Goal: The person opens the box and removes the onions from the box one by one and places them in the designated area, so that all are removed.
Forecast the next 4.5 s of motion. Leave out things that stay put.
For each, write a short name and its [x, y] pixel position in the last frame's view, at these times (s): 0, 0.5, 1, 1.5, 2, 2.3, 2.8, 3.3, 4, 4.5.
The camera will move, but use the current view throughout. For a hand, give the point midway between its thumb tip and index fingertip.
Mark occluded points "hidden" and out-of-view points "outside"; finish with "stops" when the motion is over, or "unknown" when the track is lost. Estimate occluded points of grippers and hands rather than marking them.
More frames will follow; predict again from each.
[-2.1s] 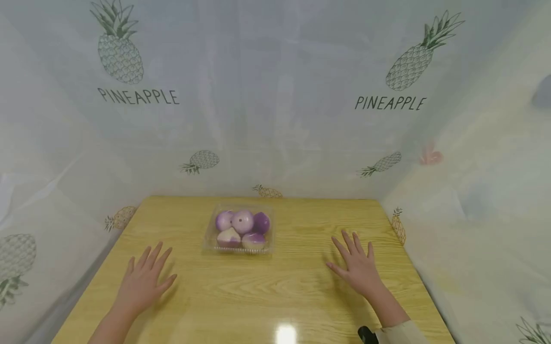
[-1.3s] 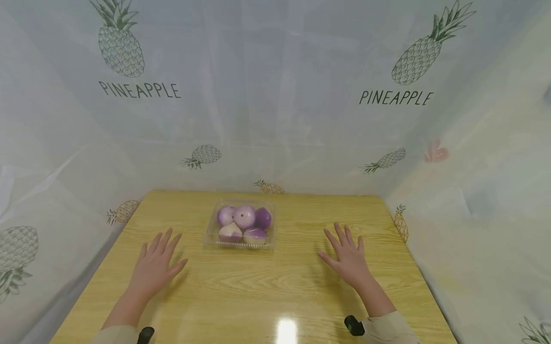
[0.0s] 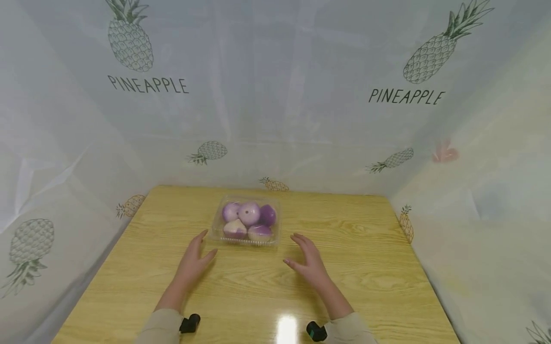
clear plastic clamshell box: [246, 222] [246, 222] [249, 224] [252, 228] [256, 230] [257, 231] stops
white and purple onion: [259, 232] [259, 232] [266, 233] [270, 232] [275, 230] stops
light purple onion: [249, 213] [249, 213] [250, 216] [252, 218] [254, 220] [255, 222] stops
left hand: [209, 242] [212, 244] [216, 253] [224, 261] [234, 267] [240, 271] [242, 269] [243, 270] stops
right hand: [289, 251] [279, 255] [262, 260] [249, 269] [248, 270] [250, 270] [248, 271] [247, 272] [243, 276] [241, 276]

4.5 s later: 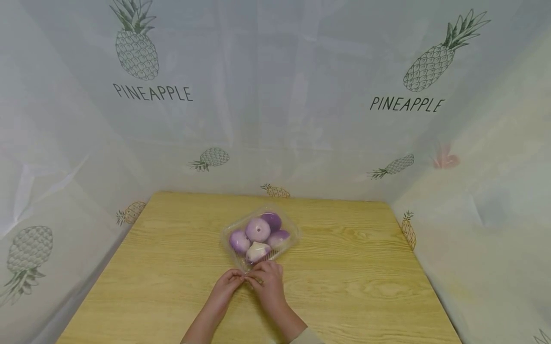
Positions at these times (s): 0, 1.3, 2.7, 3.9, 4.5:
right hand: [244, 283] [243, 288] [241, 280] [245, 251] [246, 230]

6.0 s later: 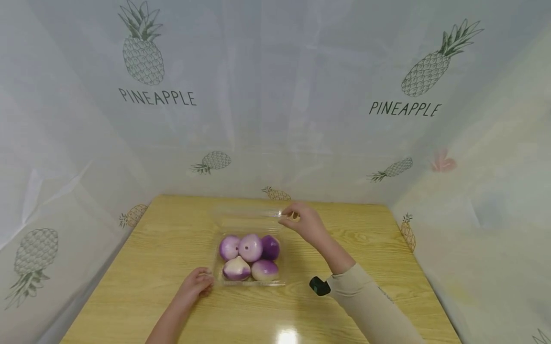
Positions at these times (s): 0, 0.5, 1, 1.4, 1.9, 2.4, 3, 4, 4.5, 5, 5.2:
left hand: [210, 281] [207, 282] [208, 284] [207, 284] [208, 284] [209, 284] [218, 281] stops
right hand: [281, 222] [285, 219] [285, 226] [284, 230] [290, 233] [288, 237] [286, 239] [271, 268] stops

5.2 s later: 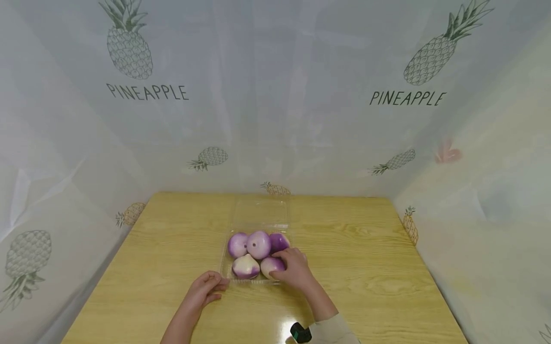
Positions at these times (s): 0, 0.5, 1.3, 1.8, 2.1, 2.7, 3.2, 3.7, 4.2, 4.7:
white and purple onion: [273, 268] [273, 266] [274, 264] [291, 247] [305, 242] [313, 241] [310, 240] stops
right hand: [272, 269] [273, 263] [272, 264] [293, 247] [308, 240] stops

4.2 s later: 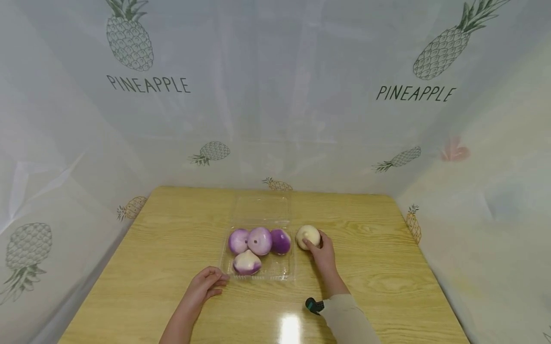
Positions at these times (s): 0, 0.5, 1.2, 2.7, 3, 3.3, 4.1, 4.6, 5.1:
right hand: [312, 237] [315, 236] [317, 242] [284, 253] [276, 250] [269, 247] [262, 245] stops

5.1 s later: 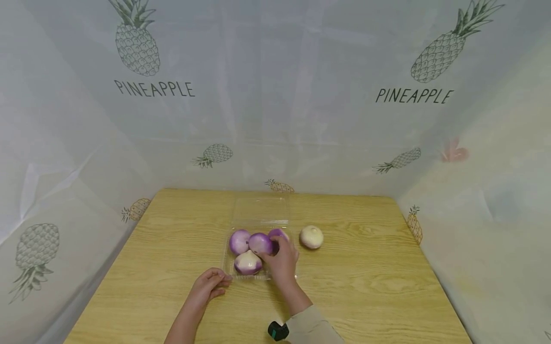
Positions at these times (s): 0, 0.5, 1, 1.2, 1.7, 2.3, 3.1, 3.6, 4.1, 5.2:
light purple onion: [261, 246] [264, 242] [275, 236] [282, 235] [304, 232] [324, 235] [342, 241] [343, 239] [344, 237] [335, 241]
right hand: [265, 249] [268, 245] [281, 241] [289, 240] [312, 239] [331, 241] [348, 246] [348, 243] [347, 239] [337, 241]

